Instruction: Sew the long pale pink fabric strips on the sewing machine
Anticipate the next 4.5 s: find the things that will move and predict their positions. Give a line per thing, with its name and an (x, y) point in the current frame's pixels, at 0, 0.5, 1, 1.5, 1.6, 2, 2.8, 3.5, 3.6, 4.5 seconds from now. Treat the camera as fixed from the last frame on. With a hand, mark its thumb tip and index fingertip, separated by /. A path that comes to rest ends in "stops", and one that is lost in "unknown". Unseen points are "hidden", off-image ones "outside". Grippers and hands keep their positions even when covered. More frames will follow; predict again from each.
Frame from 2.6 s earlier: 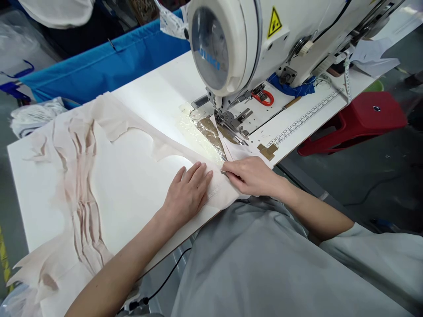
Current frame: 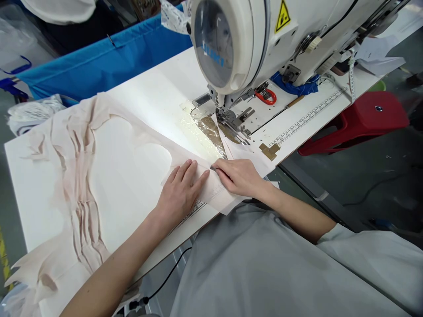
long pale pink fabric strip: (178, 153) (180, 152) (178, 157) (178, 157) (179, 157) (173, 156) (174, 156) (177, 157) (177, 157) (196, 177)
small flat metal tool: (213, 168) (225, 174) (218, 168) (229, 174) (231, 175) (221, 167) (229, 174) (227, 172) (234, 177) (251, 201)
left hand: (194, 187)/(209, 172) (195, 185)/(206, 172) (204, 190)/(214, 175) (205, 189)/(215, 175) (204, 188)/(214, 175) (206, 187)/(213, 173) (210, 187)/(217, 174) (216, 191)/(227, 179) (216, 191)/(226, 179) (174, 172)/(176, 164)
right hand: (219, 170)/(214, 171) (234, 177)/(229, 180) (225, 170)/(219, 170) (236, 179)/(233, 182) (240, 179)/(238, 183) (226, 170)/(221, 171) (239, 178)/(236, 183) (236, 178)/(233, 180) (242, 181)/(239, 186) (259, 205)/(259, 211)

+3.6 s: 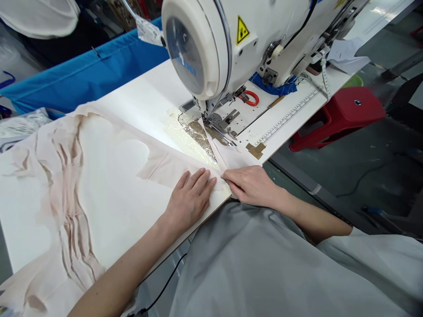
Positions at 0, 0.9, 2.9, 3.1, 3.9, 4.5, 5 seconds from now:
long pale pink fabric strip: (165, 163) (185, 180) (181, 178) (180, 179) (134, 158) stops
small flat metal tool: (223, 178) (239, 200) hidden (260, 169) (169, 162) (176, 167) (175, 167)
left hand: (206, 193)/(215, 180) (163, 177)/(166, 170) (171, 187)/(164, 162) (172, 187)/(165, 163) (173, 186)/(168, 168) (169, 189)/(172, 172) (168, 192)/(174, 173)
right hand: (231, 181)/(229, 186) (247, 203)/(247, 209) unknown

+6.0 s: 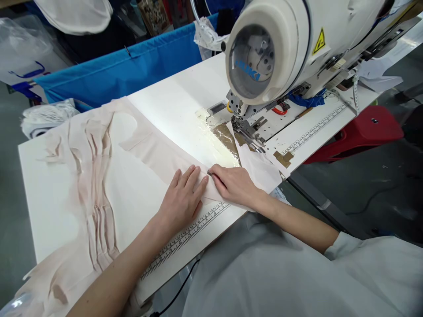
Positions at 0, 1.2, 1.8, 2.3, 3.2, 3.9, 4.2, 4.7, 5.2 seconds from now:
long pale pink fabric strip: (169, 158) (174, 160) (177, 160) (179, 160) (183, 160) (185, 159) (186, 160) (188, 162) (189, 162)
small flat metal tool: (210, 173) (228, 184) (228, 183) (243, 192) (218, 173) (227, 177) (225, 176) (236, 182) (233, 179)
left hand: (199, 195)/(206, 178) (208, 197)/(215, 183) (213, 203)/(224, 187) (211, 203)/(222, 189) (212, 195)/(219, 180) (216, 200)/(223, 183) (217, 200)/(223, 183) (225, 199)/(231, 185) (226, 202)/(234, 186)
right hand: (214, 176)/(211, 175) (234, 189)/(232, 192) (233, 187)/(228, 186) (250, 196)/(246, 200) (224, 176)/(220, 177) (233, 179)/(228, 179) (232, 180)/(227, 181) (243, 185)/(239, 187) (240, 183)/(235, 184)

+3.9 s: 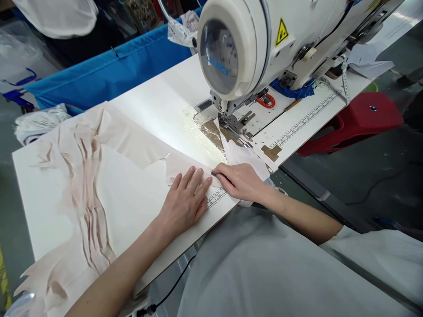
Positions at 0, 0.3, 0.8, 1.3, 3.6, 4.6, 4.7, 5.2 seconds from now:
long pale pink fabric strip: (172, 158) (173, 159) (174, 161) (176, 161) (192, 177) (170, 170) stops
small flat metal tool: (214, 173) (212, 173) (223, 178) (220, 175) hidden (194, 172) (194, 173) (210, 181)
left hand: (203, 197)/(210, 180) (205, 197)/(211, 180) (212, 196)/(218, 181) (214, 198)/(221, 183) (180, 172)/(183, 174) (183, 193)/(190, 178) stops
right hand: (220, 175)/(216, 176) (219, 176)/(215, 178) (230, 180)/(227, 183) (226, 179)/(223, 181) unknown

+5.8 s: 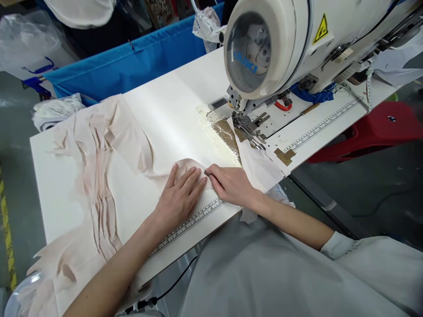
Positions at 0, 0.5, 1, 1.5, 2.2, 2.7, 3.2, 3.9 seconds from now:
long pale pink fabric strip: (186, 166) (185, 166) (189, 166) (189, 165) (184, 163) (184, 163) (185, 163) (177, 156)
small flat metal tool: (207, 173) (217, 179) (221, 179) (231, 187) (219, 175) (229, 181) (226, 179) (224, 176)
left hand: (194, 192)/(205, 180) (193, 192)/(205, 180) (195, 194)/(210, 181) (195, 194)/(209, 181) (207, 196)/(216, 182) (207, 196)/(216, 182) (209, 199)/(222, 185) (202, 192)/(213, 177)
right hand: (212, 176)/(208, 175) (222, 184)/(219, 186) (226, 182)/(221, 182) (237, 191)/(236, 196) (225, 179)/(220, 178) (235, 185)/(233, 188) (231, 183)/(225, 181) (233, 181)/(228, 183)

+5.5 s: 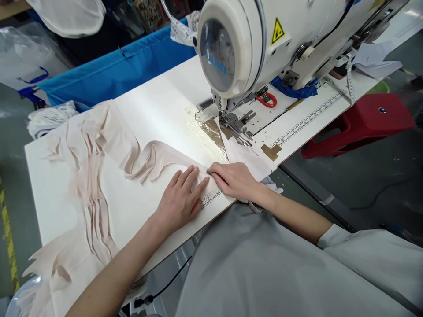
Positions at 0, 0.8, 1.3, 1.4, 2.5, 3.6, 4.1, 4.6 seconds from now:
long pale pink fabric strip: (163, 155) (165, 154) (166, 154) (165, 154) (157, 146) stops
small flat metal tool: (209, 172) (218, 175) (229, 180) (232, 180) (203, 167) (209, 170) (221, 174) (219, 174)
left hand: (198, 195)/(207, 179) (201, 197)/(210, 180) (202, 198)/(212, 181) (200, 196)/(210, 180) (195, 190)/(203, 175) (200, 194)/(207, 177) (205, 194)/(214, 179) (206, 195)/(217, 180)
right hand: (215, 174)/(211, 175) (225, 178)/(219, 178) (236, 182)/(232, 187) (239, 182)/(234, 185) (208, 171)/(205, 172) (216, 175)/(213, 177) (227, 177)/(225, 180) (227, 178)/(225, 181)

